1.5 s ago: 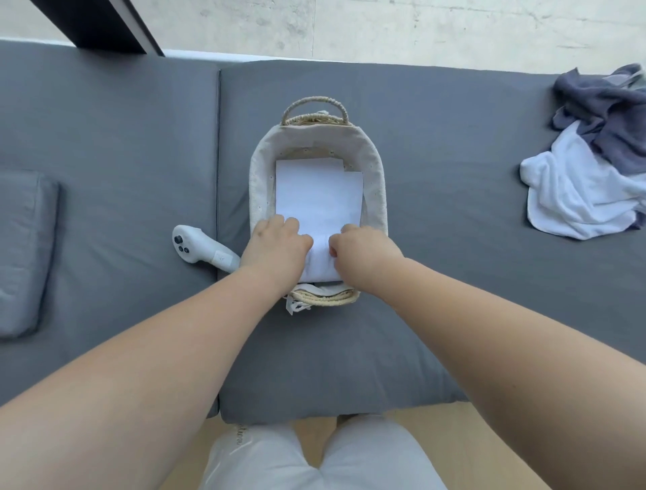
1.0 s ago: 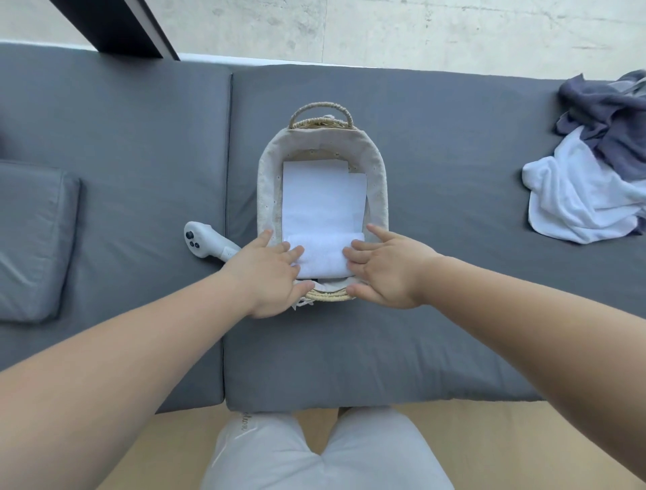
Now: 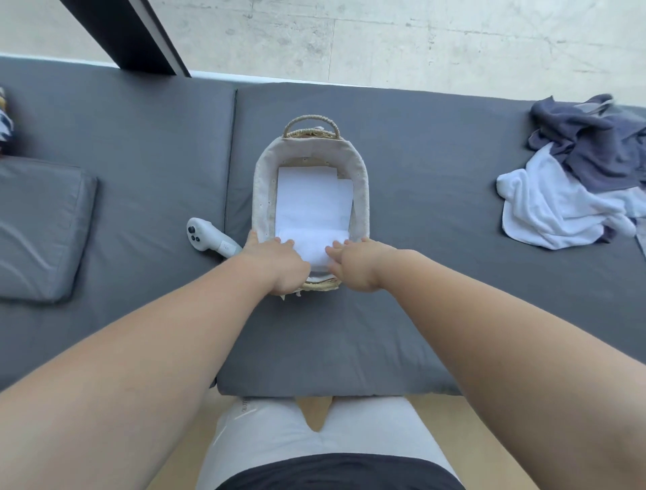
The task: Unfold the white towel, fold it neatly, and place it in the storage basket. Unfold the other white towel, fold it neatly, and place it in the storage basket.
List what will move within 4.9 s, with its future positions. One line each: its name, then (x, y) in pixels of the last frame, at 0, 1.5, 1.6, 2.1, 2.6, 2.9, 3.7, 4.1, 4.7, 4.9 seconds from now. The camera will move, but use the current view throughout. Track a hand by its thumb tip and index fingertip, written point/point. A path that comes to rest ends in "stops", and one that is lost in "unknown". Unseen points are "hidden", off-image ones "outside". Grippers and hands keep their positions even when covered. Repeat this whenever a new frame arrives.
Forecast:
white towel: (557, 207) (557, 207) (557, 207) (557, 207) (562, 200) (615, 197) outside outside outside outside
left hand: (290, 260)/(289, 267) outside outside outside/(635, 240) outside/(632, 212) outside outside outside outside outside
right hand: (342, 262)/(336, 254) outside outside outside outside/(645, 216) outside outside outside outside outside

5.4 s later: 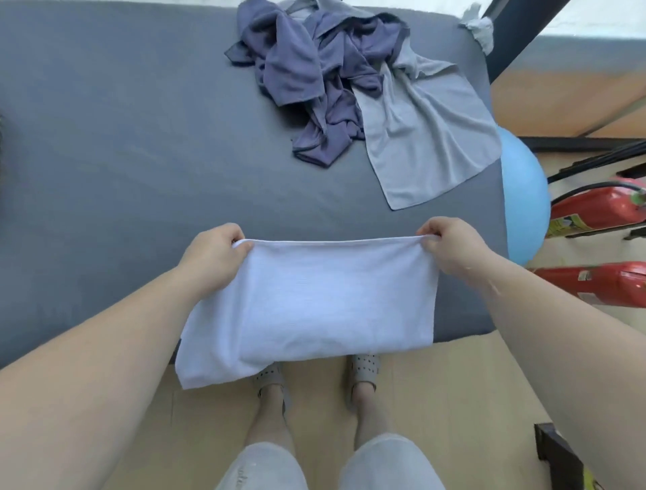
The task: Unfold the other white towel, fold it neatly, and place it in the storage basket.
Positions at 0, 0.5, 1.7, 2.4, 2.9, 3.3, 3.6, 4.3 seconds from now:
white towel: (318, 301) (324, 262) (321, 243) (309, 240) (303, 240) (283, 240) (259, 236) (255, 235)
left hand: (246, 240)/(238, 252) (259, 168)/(249, 177) (164, 231)/(163, 236) (158, 242)/(151, 254) (139, 297)/(139, 303) (123, 309)/(118, 316) (121, 308)/(114, 313) (126, 317)/(126, 304)
right hand: (431, 240)/(418, 243) (427, 170)/(424, 173) (270, 251)/(279, 212) (269, 251)/(279, 212) (267, 250)/(277, 213) (162, 229)/(181, 202) (104, 228)/(115, 198) (99, 190)/(123, 166)

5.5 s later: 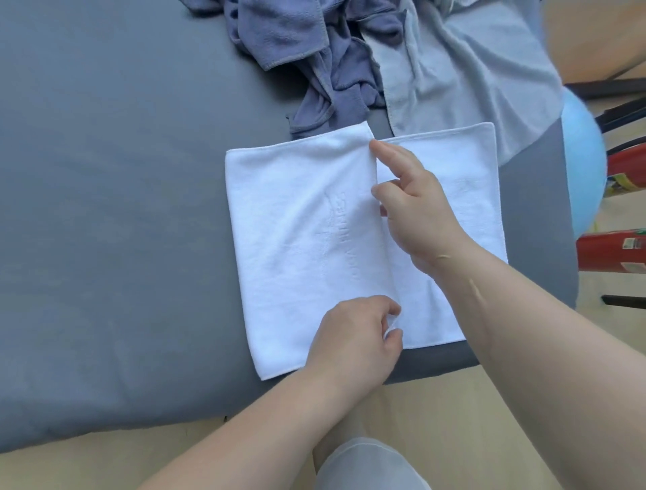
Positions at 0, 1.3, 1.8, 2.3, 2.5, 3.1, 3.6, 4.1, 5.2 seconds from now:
white towel: (358, 248) (392, 233) (290, 264) (166, 274) (139, 284) (144, 279) (193, 271) (188, 271) (223, 262)
left hand: (397, 319)/(402, 298) (295, 322)/(288, 334) (169, 366)/(159, 376) (25, 384)/(11, 394) (142, 366)/(118, 365) (165, 382)/(149, 387) (268, 344)/(271, 344) (285, 381)/(287, 377) (206, 226)/(165, 168)
right hand: (382, 189)/(371, 146) (262, 214)/(286, 199) (119, 247)/(153, 206) (24, 271)/(47, 229) (153, 216)/(178, 190) (118, 207)/(137, 183) (250, 219)/(259, 185) (266, 200)/(268, 157) (232, 230)/(240, 176)

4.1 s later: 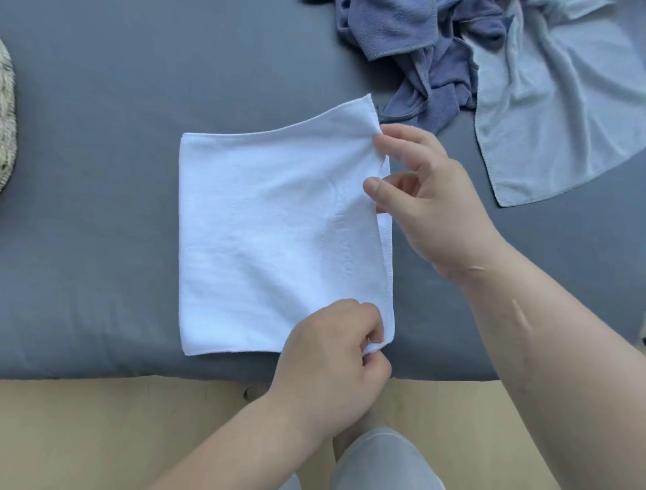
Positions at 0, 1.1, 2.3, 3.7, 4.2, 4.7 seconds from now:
white towel: (288, 237) (297, 238) (290, 204) (287, 260) stops
left hand: (362, 354)/(367, 350) (288, 202)/(257, 143) (191, 93)/(212, 90) (208, 306)/(204, 304) (261, 254)/(236, 204) (273, 262)/(224, 194)
right hand: (368, 182)/(372, 142) (310, 209)/(324, 159) (359, 107)/(352, 90) (368, 311)/(367, 307) (268, 251)/(276, 207) (341, 235)/(375, 191)

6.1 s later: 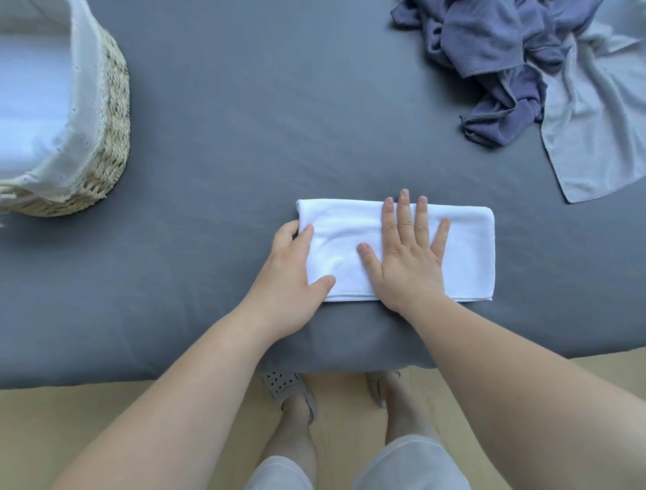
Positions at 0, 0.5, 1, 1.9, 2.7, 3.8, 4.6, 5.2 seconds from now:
white towel: (394, 252) (424, 250) (458, 247) (457, 249) (451, 248) (443, 268) (446, 251) (444, 254)
left hand: (330, 274)/(308, 223) (349, 284)/(367, 215) (481, 272)/(491, 210) (485, 277)/(459, 221) (479, 267)/(455, 221) (429, 258)/(418, 230) (440, 303)/(426, 244) (449, 252)/(429, 208)
right hand: (366, 240)/(393, 200) (388, 240)/(404, 198) (556, 229)/(511, 209) (490, 261)/(492, 236) (466, 250)/(457, 208) (459, 262)/(465, 234) (466, 293)/(476, 236) (444, 252)/(450, 210)

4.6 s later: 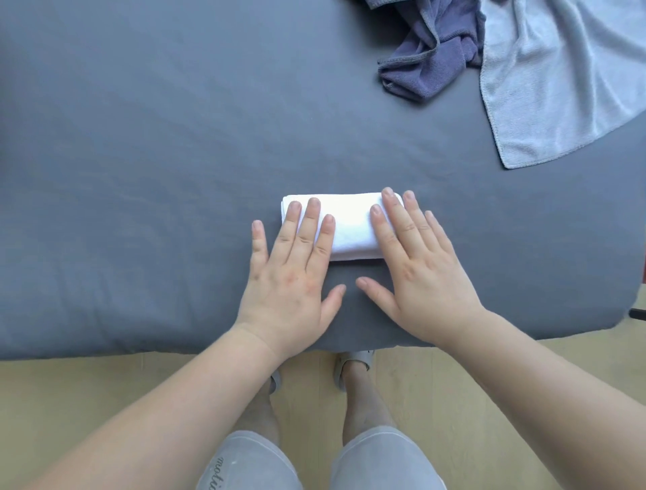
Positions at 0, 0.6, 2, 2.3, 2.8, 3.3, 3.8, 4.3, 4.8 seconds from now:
white towel: (343, 226) (338, 230) hidden hidden hidden hidden outside outside outside
left hand: (337, 285)/(321, 219) (335, 229)/(318, 176) unknown
right hand: (362, 275)/(379, 210) (342, 228)/(352, 179) unknown

